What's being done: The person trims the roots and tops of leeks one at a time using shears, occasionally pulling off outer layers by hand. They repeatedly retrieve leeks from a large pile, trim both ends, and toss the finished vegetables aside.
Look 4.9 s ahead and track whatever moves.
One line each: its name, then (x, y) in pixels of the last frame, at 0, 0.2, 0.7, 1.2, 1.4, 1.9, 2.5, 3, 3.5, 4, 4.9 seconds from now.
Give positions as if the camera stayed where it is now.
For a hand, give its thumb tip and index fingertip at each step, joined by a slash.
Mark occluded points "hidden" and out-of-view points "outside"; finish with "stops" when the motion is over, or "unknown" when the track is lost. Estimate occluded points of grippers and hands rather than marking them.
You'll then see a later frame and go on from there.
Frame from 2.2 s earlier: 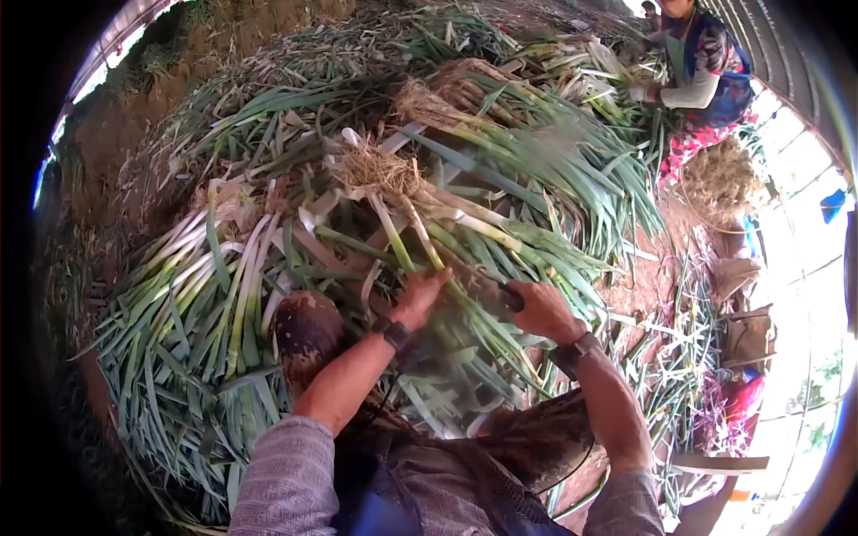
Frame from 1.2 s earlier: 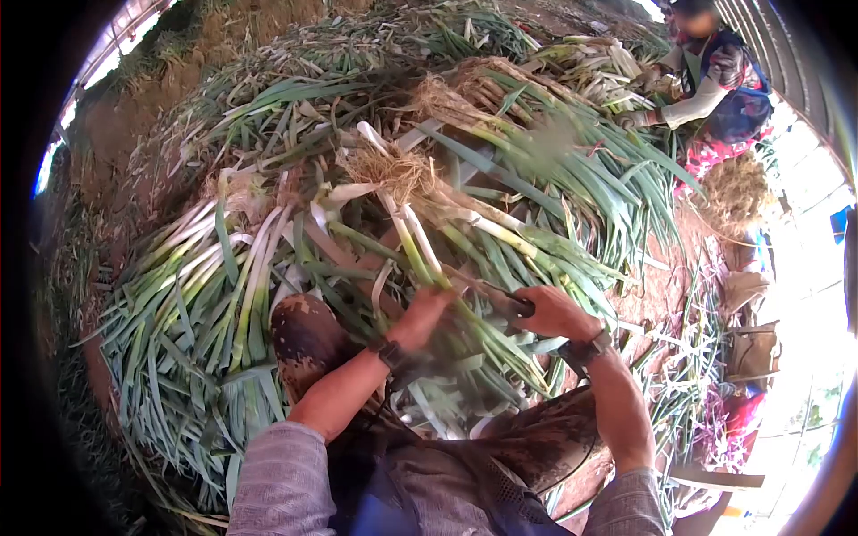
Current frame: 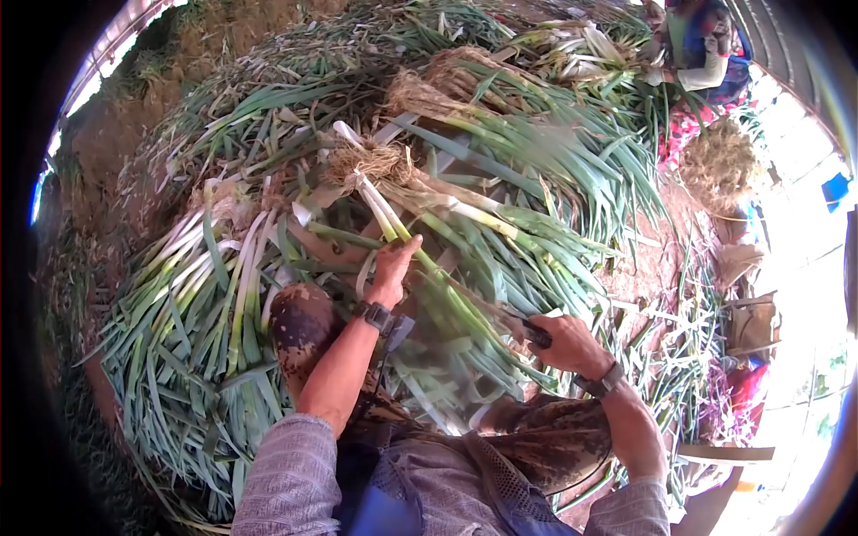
knife with black handle: (499, 314) (494, 309) (505, 312) (512, 327) (510, 324) (500, 308) (501, 327) (484, 304) (464, 278) (457, 276) (468, 280)
pair of leeks: (429, 271) (428, 273) (447, 273) (440, 273) (439, 272) (444, 277) (435, 273) (425, 268) (424, 287) (404, 279) (419, 311)
left hand: (421, 235)/(419, 237) (420, 235)/(416, 238) (438, 237)/(437, 240) (429, 237)/(427, 242) (431, 237)/(429, 241) (436, 242)/(438, 246) (410, 234)/(432, 243) (405, 242)/(432, 247) (431, 288)/(443, 296) (376, 235)/(377, 239) (424, 291)/(429, 290)
right hand: (533, 341)/(533, 322) (528, 335)/(525, 318) (531, 340)/(531, 320) (536, 346)/(536, 329) (534, 341)/(534, 329) (521, 334)/(522, 314) (525, 345)/(524, 327) (507, 321)/(505, 302) (489, 305)/(486, 286) (486, 302)/(480, 283) (496, 301)/(496, 284)

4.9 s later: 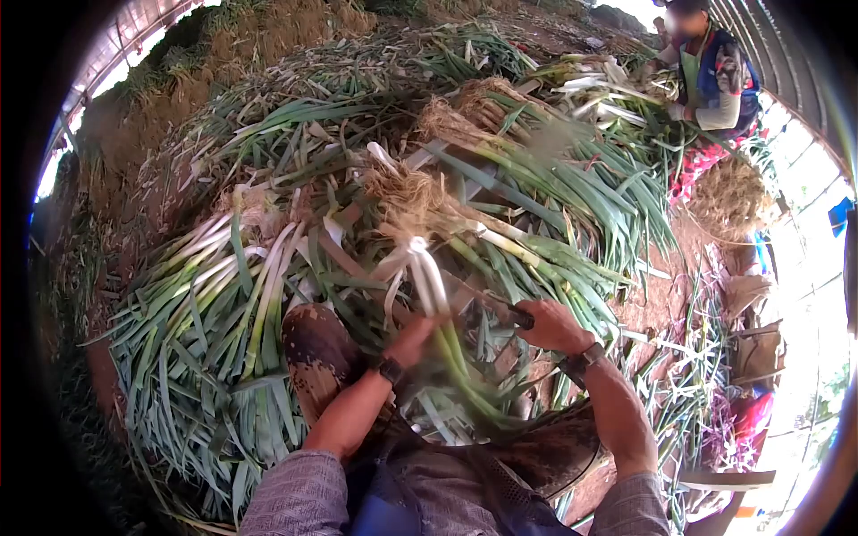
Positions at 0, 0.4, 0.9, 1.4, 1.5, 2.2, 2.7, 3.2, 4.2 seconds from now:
knife with black handle: (493, 303) (506, 300) (491, 340) (517, 318) (525, 312) (520, 294) (526, 283) (537, 243) (501, 317)
pair of leeks: (444, 330) (452, 345) (417, 322) (168, 165) (121, 172) hidden hidden hidden hidden
leek: hidden hidden hidden hidden hidden (474, 259) (472, 260) (449, 284) (453, 285)
leek: hidden hidden hidden hidden hidden (526, 249) (526, 249) (559, 245) (547, 238)
left hand: (451, 311)/(455, 311) (459, 331)/(461, 327) (407, 282)/(405, 286) (114, 56)/(118, 73) (112, 71)/(102, 86) (456, 253)/(458, 256) (456, 232)/(449, 233) (437, 265)/(441, 266) (435, 256)/(451, 262)
right hand: (519, 324)/(519, 308) (523, 322)/(523, 301) (517, 362)/(511, 339) (542, 352)/(543, 333) (550, 344)/(553, 326) (547, 320)/(546, 302) (545, 311)/(538, 289) (541, 280)/(544, 270) (527, 340)/(526, 324)

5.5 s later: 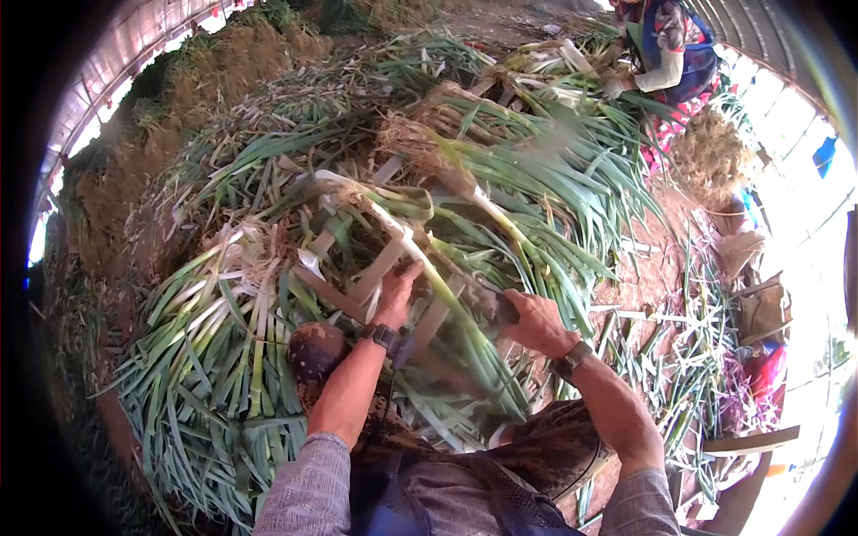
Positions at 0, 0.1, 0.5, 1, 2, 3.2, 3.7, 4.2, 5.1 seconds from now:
knife with black handle: (483, 295) (477, 301) (480, 299) (477, 287) (471, 303) (487, 286) (468, 272) (484, 273) (495, 320)
leek: (445, 295) (447, 296) (448, 303) (454, 314) (428, 294) (240, 225) (215, 318) hidden hidden
leek: (459, 257) (459, 257) (459, 257) (459, 257) (459, 257) (459, 257) (459, 257) (438, 244) (416, 288)
left hand: (421, 259)/(424, 260) (425, 265)/(429, 265) (432, 273)/(435, 274) (451, 295)/(452, 295) (409, 261)/(421, 257) (179, 141)/(198, 142) (237, 207)/(244, 217) (431, 242)/(434, 248) (404, 258)/(404, 260)
right hand: (502, 318)/(503, 299) (498, 317)/(499, 295) (505, 318)/(499, 297) (495, 303)/(494, 280) (498, 320)/(496, 298) (514, 307)/(515, 298) (497, 291)/(500, 281) (512, 294)/(511, 282) (534, 338)/(531, 328)

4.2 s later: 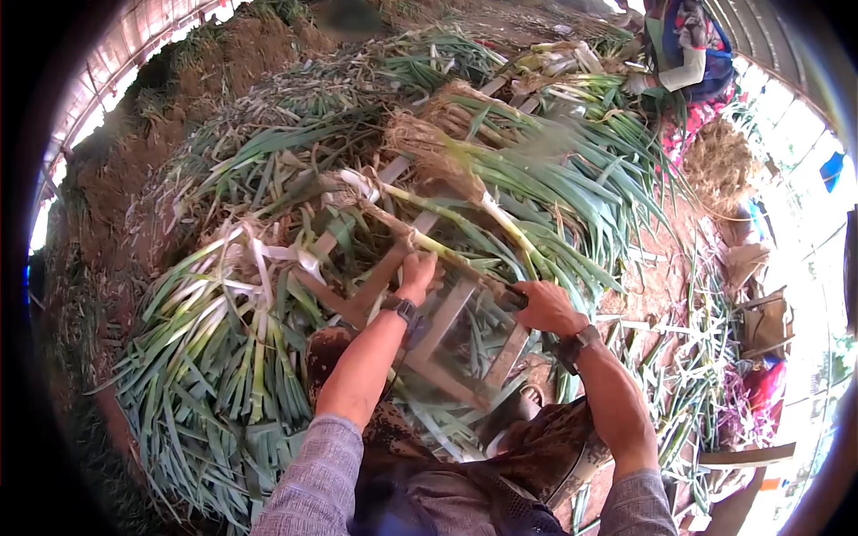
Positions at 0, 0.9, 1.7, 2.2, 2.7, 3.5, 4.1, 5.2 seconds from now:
knife with black handle: (491, 284) (501, 335) (452, 319) (421, 282) (459, 305) (488, 321) (456, 295) (464, 322)
leek: (445, 253) (425, 304) (404, 299) (399, 295) (407, 294) (430, 313) (445, 352) (444, 332)
left hand: (437, 249)/(439, 254) (408, 265)/(408, 267) (392, 277)/(400, 281) (395, 279)/(398, 280) (394, 272)/(406, 276) (401, 267)/(408, 261) (417, 299)/(429, 294) (323, 223)/(326, 216)
right hand: (519, 307)/(518, 294) (540, 355)/(537, 344) (482, 335)/(476, 322) (433, 299)/(444, 291) (487, 328)/(486, 313) (510, 337)/(507, 318) (481, 316)/(478, 300) (482, 348)/(482, 328)

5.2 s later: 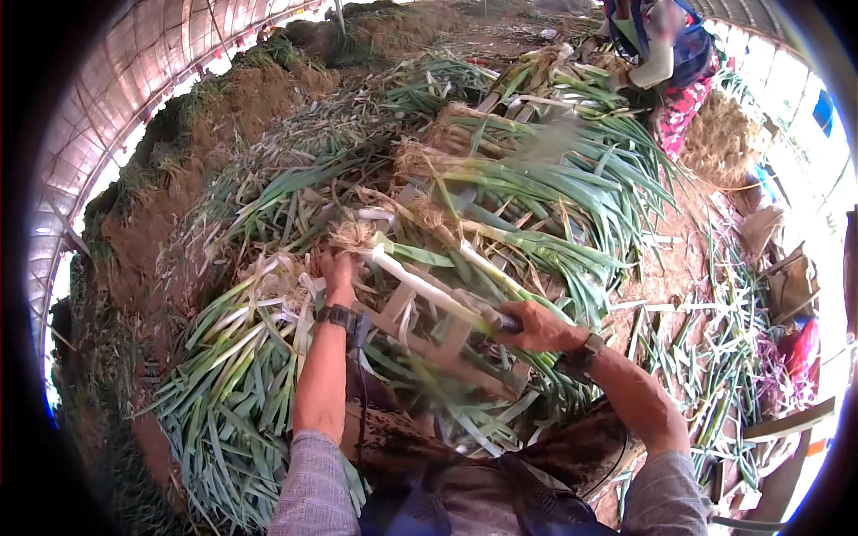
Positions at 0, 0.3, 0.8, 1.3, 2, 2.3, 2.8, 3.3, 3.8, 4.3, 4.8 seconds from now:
knife with black handle: (480, 311) (481, 316) (470, 347) (455, 338) (473, 308) (472, 305) (459, 313) (463, 316) (472, 331) (479, 334) (482, 335)
leek: (453, 306) (452, 298) (439, 335) (443, 298) (452, 314) (453, 315) (443, 300) (433, 291) (442, 297) (444, 300) (458, 301)
left hand: (349, 244)/(351, 238) (382, 243)/(371, 239) (255, 222)/(255, 232) (376, 230)/(395, 229) (370, 237)/(399, 235) (374, 232)/(389, 247) (372, 238)/(379, 255) (362, 213)/(373, 222) (387, 255)/(389, 259) (391, 262)/(388, 268) (241, 226)/(232, 233)
right hand: (499, 332)/(498, 315) (502, 340)/(503, 326) (510, 372)/(514, 352) (489, 350)/(494, 329) (502, 323)/(510, 311) (493, 323)/(501, 311) (481, 343)/(482, 326) (481, 343)/(478, 325) (495, 353)/(499, 342) (495, 363)/(493, 343) (499, 361)/(501, 347)

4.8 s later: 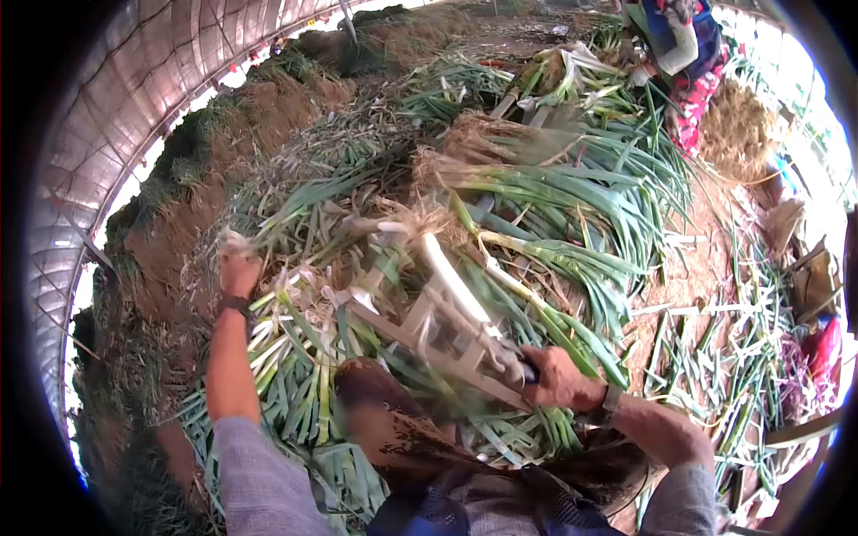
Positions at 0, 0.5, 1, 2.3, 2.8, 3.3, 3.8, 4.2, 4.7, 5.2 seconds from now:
knife with black handle: (496, 351) (497, 330) (503, 327) (531, 298) (548, 288) (539, 304) (528, 288) (545, 310) (540, 328) (563, 329)
leek: (476, 314) (471, 327) (433, 333) (312, 394) stops
leek: (531, 299) (531, 299) (531, 299) (536, 308) (538, 302) (534, 304) (521, 301) (468, 278) (465, 278) (456, 286)
left hand: (259, 245)/(252, 251) (413, 279)/(449, 288) (370, 266)/(411, 275) (490, 280)/(494, 281) (496, 259)/(498, 261) (492, 264)/(490, 267) (487, 266)/(484, 267) (404, 238)/(420, 236) (429, 252)/(446, 254) (399, 255)/(414, 257)
right hand: (512, 377)/(515, 362) (508, 353)/(516, 330) (533, 346)/(539, 330) (557, 312)/(561, 304) (569, 303)/(571, 298) (558, 308)/(563, 302) (539, 303)/(542, 293) (566, 323)/(569, 314) (564, 334)/(566, 327) (591, 347)/(597, 338)

